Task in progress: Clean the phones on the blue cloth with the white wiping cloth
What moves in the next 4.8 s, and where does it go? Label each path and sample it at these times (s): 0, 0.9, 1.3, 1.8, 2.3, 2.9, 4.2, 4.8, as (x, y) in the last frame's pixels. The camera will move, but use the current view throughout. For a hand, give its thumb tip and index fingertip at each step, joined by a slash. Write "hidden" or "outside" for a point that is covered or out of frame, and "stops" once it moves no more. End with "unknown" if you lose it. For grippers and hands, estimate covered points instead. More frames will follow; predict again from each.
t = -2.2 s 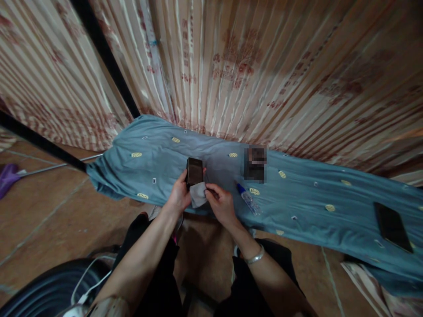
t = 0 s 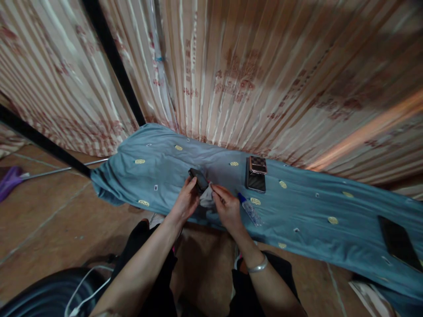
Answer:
black flip phone: (198, 180) (204, 181) (203, 177) (208, 186) (206, 198) (211, 195) (199, 192) (193, 181)
white wiping cloth: (207, 196) (211, 193) (202, 196) (211, 186) (209, 185) (218, 188) (203, 181) (190, 192)
left hand: (200, 176)/(198, 175) (203, 180)/(202, 175) (208, 179)/(206, 182) (210, 184)/(213, 185) (214, 188)/(214, 189) (215, 191)/(214, 194) (199, 179)/(204, 180) (188, 173)/(194, 181)
right hand: (214, 193)/(208, 186) (210, 192)/(206, 184) (206, 199)/(204, 184) (211, 193)/(212, 175) (213, 196)/(208, 178) (220, 189)/(213, 177) (204, 197)/(200, 178) (196, 208)/(184, 191)

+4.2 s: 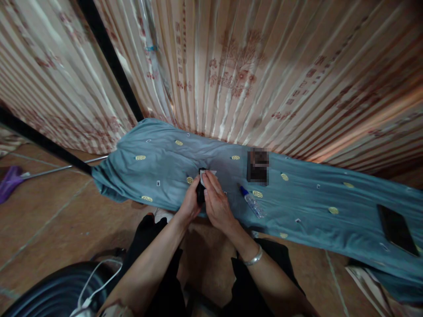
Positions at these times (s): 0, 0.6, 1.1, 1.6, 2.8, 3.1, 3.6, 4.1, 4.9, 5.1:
black flip phone: (201, 187) (195, 176) (196, 177) (197, 175) (194, 181) (196, 181) (197, 180) (201, 179) (204, 178) (202, 182)
white wiping cloth: (206, 176) (193, 187) (195, 184) (196, 192) (203, 188) (203, 187) (199, 188) (197, 190) (199, 190) (204, 191)
left hand: (201, 174)/(206, 175) (189, 168)/(196, 176) (190, 170)/(199, 175) (192, 173)/(202, 175) (188, 171)/(202, 170) (190, 173)/(202, 172) (193, 174)/(202, 174) (195, 177)/(206, 175) (199, 177)/(210, 176) (197, 175)/(208, 176)
right hand: (206, 191)/(202, 173) (199, 202)/(187, 186) (200, 194)/(189, 179) (199, 194)/(190, 178) (205, 193)/(202, 175) (205, 193)/(200, 179) (201, 196)/(195, 183) (198, 199)/(192, 186) (202, 199)/(196, 186) (206, 198)/(200, 184)

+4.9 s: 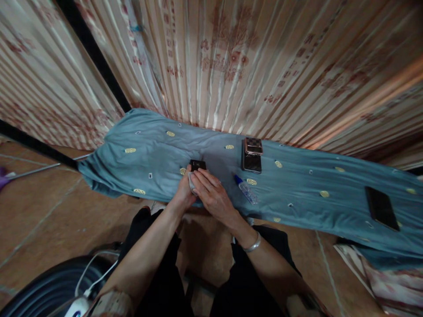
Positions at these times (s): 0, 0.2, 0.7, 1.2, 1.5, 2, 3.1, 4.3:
black flip phone: (197, 168) (195, 172) (197, 174) (201, 170) (209, 177) (214, 178) (217, 179) (206, 175)
white wiping cloth: (192, 180) (196, 181) (203, 181) (204, 175) (214, 171) (222, 168) (227, 166) (212, 176)
left hand: (191, 167)/(202, 166) (190, 165)/(200, 166) (194, 162)/(204, 165) (196, 164)/(204, 163) (206, 169)/(209, 166) (214, 175)/(211, 169) (213, 175)/(213, 166) (204, 168)/(207, 167)
right hand: (195, 189)/(188, 176) (199, 188)/(193, 174) (205, 183)/(197, 171) (203, 181)/(202, 166) (214, 172)/(211, 160) (223, 164)/(216, 164) (229, 161)/(222, 160) (213, 181)/(205, 168)

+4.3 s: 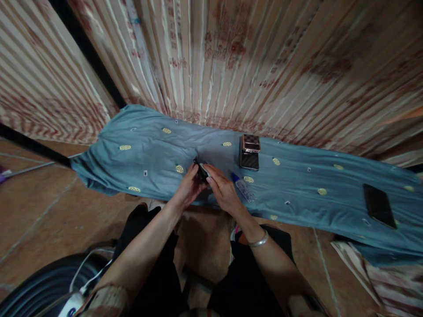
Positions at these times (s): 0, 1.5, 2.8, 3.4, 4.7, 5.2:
black flip phone: (202, 173) (215, 183) (216, 179) (221, 177) (218, 163) (214, 160)
white wiping cloth: (208, 174) (228, 154) (215, 167) (239, 159) (216, 163) (218, 164)
left hand: (199, 165)/(202, 164) (213, 180)/(221, 175) (214, 177)/(219, 175) (217, 175)/(224, 175) (212, 165)/(217, 166) (209, 163)/(214, 163)
right hand: (208, 179)/(201, 166) (223, 170)/(225, 152) (219, 172)/(208, 167) (243, 156)/(239, 147) (221, 169)/(211, 158) (223, 169)/(214, 161)

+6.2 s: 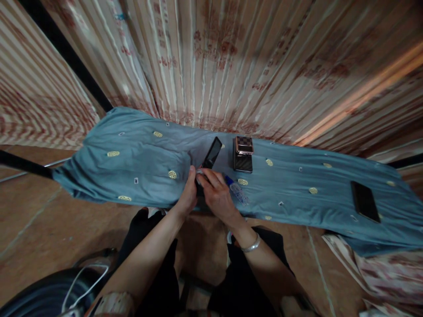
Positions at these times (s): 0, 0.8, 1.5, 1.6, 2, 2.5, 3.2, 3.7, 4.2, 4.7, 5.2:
black flip phone: (208, 163) (205, 163) (205, 164) (204, 163) (199, 163) (201, 164) (194, 164) (199, 164) (205, 165) (207, 163) (209, 163)
white wiping cloth: (200, 173) (201, 175) (208, 175) (209, 175) (204, 179) (207, 176) (197, 184) (191, 185) (201, 177) stops
left hand: (194, 165)/(207, 165) (194, 163)/(207, 164) (199, 165)/(208, 165) (197, 166)/(207, 164) (191, 168)/(198, 167) (193, 168)/(200, 166) (187, 167)/(202, 162) (190, 169)/(206, 166) (193, 168)/(205, 170) (192, 169)/(206, 167) (194, 170)/(209, 165)
right hand: (204, 184)/(194, 175) (206, 181)/(198, 167) (214, 177)/(205, 166) (217, 176)/(207, 166) (210, 181)/(200, 172) (213, 178)/(204, 166) (200, 190)/(192, 179) (193, 190)/(186, 182) (204, 180)/(196, 169) (204, 181)/(195, 169) (207, 180)/(199, 166)

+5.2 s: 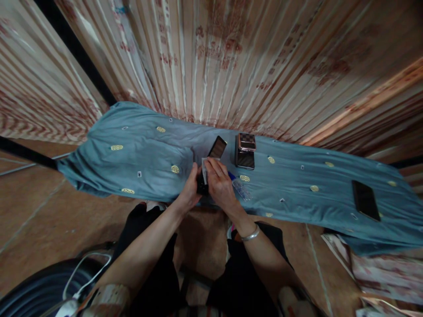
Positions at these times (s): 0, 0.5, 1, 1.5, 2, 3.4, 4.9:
black flip phone: (211, 158) (211, 158) (207, 160) (204, 159) (198, 159) (208, 164) (210, 178)
white wiping cloth: (205, 170) (205, 171) (199, 184) (195, 182) (195, 182) (210, 172) (218, 163)
left hand: (197, 164)/(212, 160) (198, 160)/(212, 160) (194, 158)/(208, 161) (188, 158)/(205, 160) (183, 155)/(205, 157) (203, 166)/(210, 164) (213, 174)/(213, 171)
right hand: (209, 174)/(202, 160) (211, 175)/(202, 163) (203, 182)/(195, 174) (198, 187)/(190, 177) (196, 187)/(190, 177) (214, 173)/(206, 163) (221, 161)/(215, 154)

